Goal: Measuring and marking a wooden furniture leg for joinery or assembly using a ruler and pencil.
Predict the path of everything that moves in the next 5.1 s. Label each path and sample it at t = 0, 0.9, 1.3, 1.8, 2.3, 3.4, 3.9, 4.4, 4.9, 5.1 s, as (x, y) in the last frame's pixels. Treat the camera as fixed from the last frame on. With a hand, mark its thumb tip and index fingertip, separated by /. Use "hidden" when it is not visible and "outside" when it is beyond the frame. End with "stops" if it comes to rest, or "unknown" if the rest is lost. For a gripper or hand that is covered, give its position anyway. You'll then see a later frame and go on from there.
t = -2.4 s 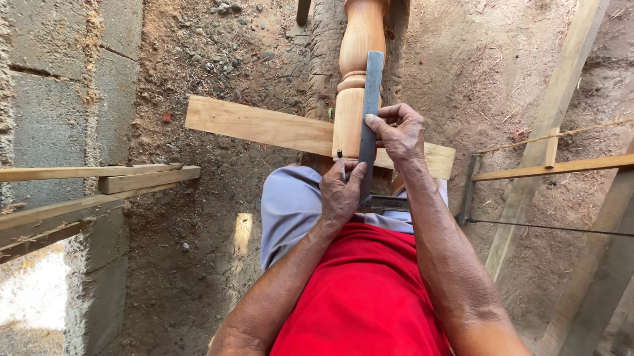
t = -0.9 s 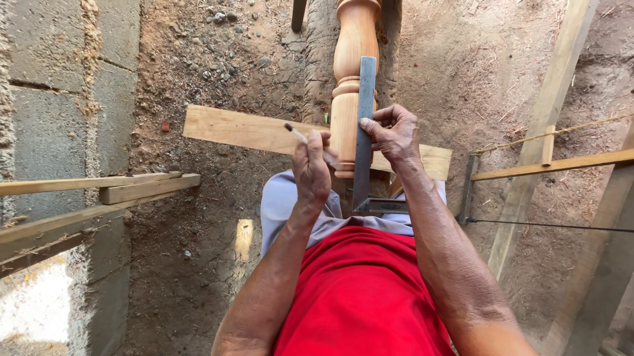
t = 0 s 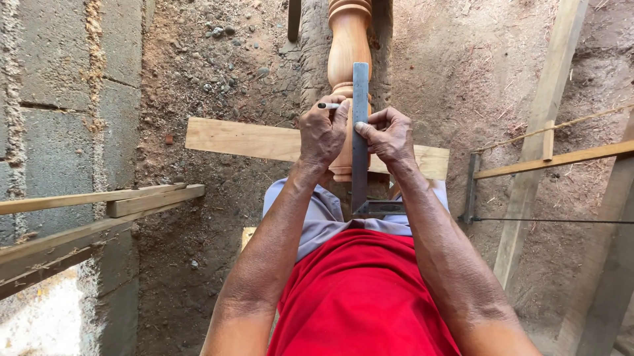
metal try square: (360, 144) (361, 145) (360, 145) (371, 142) (433, 151) outside hidden hidden hidden hidden
white pen with black end: (332, 106) (339, 128) (334, 157) (297, 155) (330, 173) hidden (316, 195) (339, 208) (311, 199) (319, 201)
left hand: (345, 100)/(346, 101) (351, 126)/(349, 124) (349, 155)/(348, 154) (315, 152)/(322, 163) (345, 181)/(345, 179) unknown
right hand: (358, 124)/(366, 123) (359, 123)/(367, 123) (359, 124)/(367, 123) (374, 123)/(381, 123) (438, 130)/(438, 127) outside (453, 201)/(457, 198) (373, 205)/(378, 190) (374, 204)/(378, 199) (373, 204)/(377, 199)

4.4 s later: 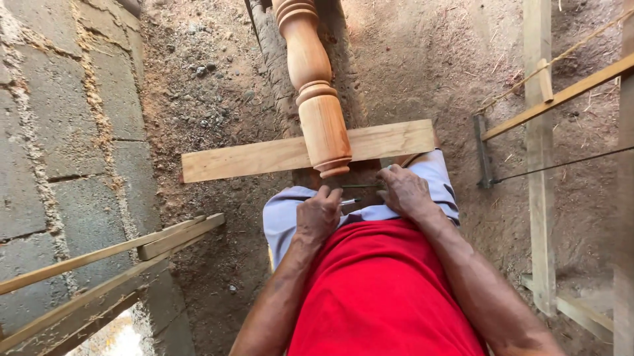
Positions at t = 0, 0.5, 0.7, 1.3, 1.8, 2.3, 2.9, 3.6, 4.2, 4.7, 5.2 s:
white pen with black end: (346, 203) (314, 202) (322, 201) (321, 217) (297, 192) (275, 184) (284, 162) (292, 155) stops
thin green strip: (360, 186) (366, 187) (365, 186) (337, 204) (313, 178) (286, 164) (305, 144) (324, 139) (331, 136) (335, 134) (338, 132)
left hand: (338, 201)/(339, 193) (314, 204)/(309, 192) (320, 201)/(315, 188) (333, 193)/(332, 206) (317, 175)/(322, 181) (289, 164)/(297, 171) (302, 144)/(310, 152) (315, 141)/(316, 148) (314, 140)/(315, 144) stops
right hand: (378, 190)/(380, 174) (381, 189)/(385, 182) (380, 190)/(384, 183) (367, 212)/(364, 203) (345, 190)/(335, 175) (307, 169)/(351, 127) (320, 158)/(353, 127) (332, 171)/(330, 144) (333, 169)/(333, 139) (335, 167)/(341, 135) (337, 167)/(344, 134)

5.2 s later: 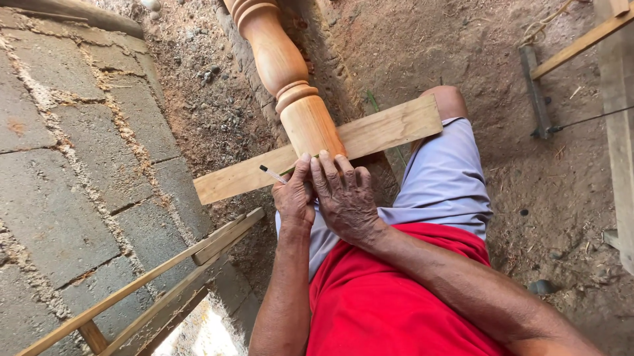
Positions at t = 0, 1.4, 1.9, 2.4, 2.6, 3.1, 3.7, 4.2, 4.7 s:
white pen with black end: (278, 178) (282, 174) (283, 173) (283, 174) (281, 180) (287, 185) (297, 175) (304, 171) (304, 172)
thin green strip: (309, 158) (315, 156) (317, 154) (318, 155) (314, 159) (315, 167) (327, 162) (331, 159) (333, 156)
left hand: (303, 160)/(305, 160) (306, 157)/(307, 159) (308, 157)/(309, 157) (307, 158)/(308, 160) (301, 162)/(305, 164) (304, 166)/(310, 170) (315, 161)/(322, 163) (320, 162)/(325, 166) (320, 162)/(322, 165)
right hand: (321, 192)/(317, 159) (328, 187)/(325, 155) (332, 187)/(328, 154) (332, 187)/(328, 154) (329, 187)/(323, 158) (327, 193)/(319, 164) (330, 191)/(327, 157) (333, 189)/(336, 158) (337, 185)/(330, 161)

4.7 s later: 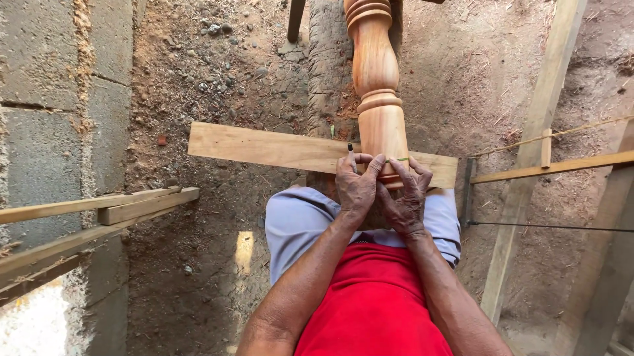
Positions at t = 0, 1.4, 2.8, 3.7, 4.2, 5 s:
white pen with black end: (353, 159) (334, 162) (343, 171) stops
left hand: (381, 158)/(371, 162) (351, 155)/(354, 159) (363, 164)/(361, 161) stops
right hand: (376, 185)/(395, 161) (379, 182)/(385, 160) (374, 180)/(380, 158) stops

